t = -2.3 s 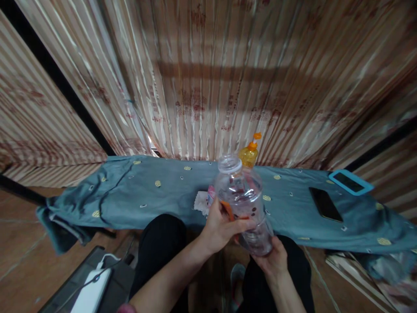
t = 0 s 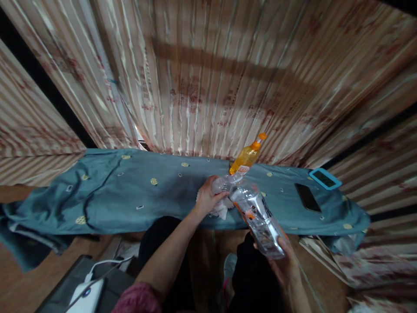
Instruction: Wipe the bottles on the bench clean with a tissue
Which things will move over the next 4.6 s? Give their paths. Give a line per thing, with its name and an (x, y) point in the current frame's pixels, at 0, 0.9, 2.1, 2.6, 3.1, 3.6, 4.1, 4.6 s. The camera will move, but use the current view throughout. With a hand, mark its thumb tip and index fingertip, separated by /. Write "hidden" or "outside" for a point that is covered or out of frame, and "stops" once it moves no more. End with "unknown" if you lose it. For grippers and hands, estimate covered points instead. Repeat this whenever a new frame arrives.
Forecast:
large clear bottle with silver label and orange handle: (257, 217) (262, 223) hidden (270, 223) (272, 223) stops
right hand: (276, 234)/(271, 222) (283, 252)/(281, 231) unknown

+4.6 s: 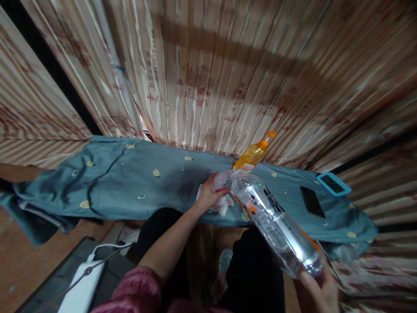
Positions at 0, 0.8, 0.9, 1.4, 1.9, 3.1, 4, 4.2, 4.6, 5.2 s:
right hand: (295, 260)/(303, 235) (296, 260)/(304, 235) (297, 261)/(304, 235) (297, 260)/(303, 233) (296, 260)/(302, 235) (291, 259)/(298, 238) (288, 265)/(305, 238) (285, 264)/(295, 237) (289, 258)/(297, 237) (287, 261)/(297, 238)

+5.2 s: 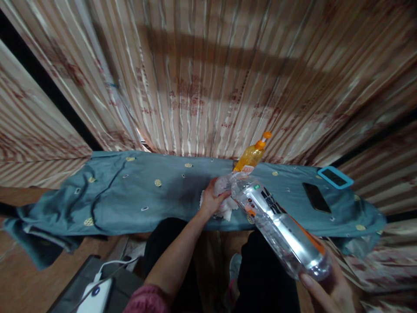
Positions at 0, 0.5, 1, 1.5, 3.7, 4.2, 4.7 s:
left hand: (230, 192)/(222, 181) (229, 191)/(219, 175) (228, 189)/(222, 178) (229, 189)/(220, 172) (231, 189)/(226, 177) stops

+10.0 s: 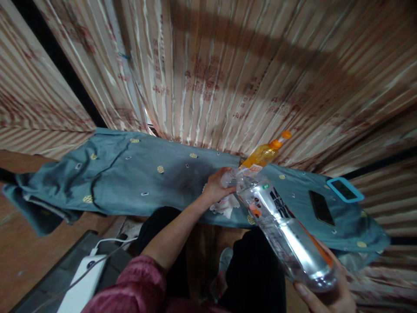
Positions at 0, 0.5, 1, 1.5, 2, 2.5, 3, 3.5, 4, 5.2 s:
large clear bottle with silver label and orange handle: (284, 230) (284, 230) (283, 230) (282, 229) (281, 229) (281, 229) (278, 228) (277, 225) (275, 218) (275, 215)

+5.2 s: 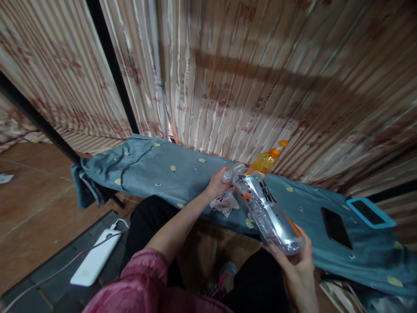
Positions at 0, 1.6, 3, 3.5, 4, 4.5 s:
large clear bottle with silver label and orange handle: (267, 211) (273, 212) (272, 212) (274, 214) (277, 216) (279, 218)
right hand: (267, 240)/(288, 224) (280, 236)/(291, 220) (283, 237)/(292, 221) unknown

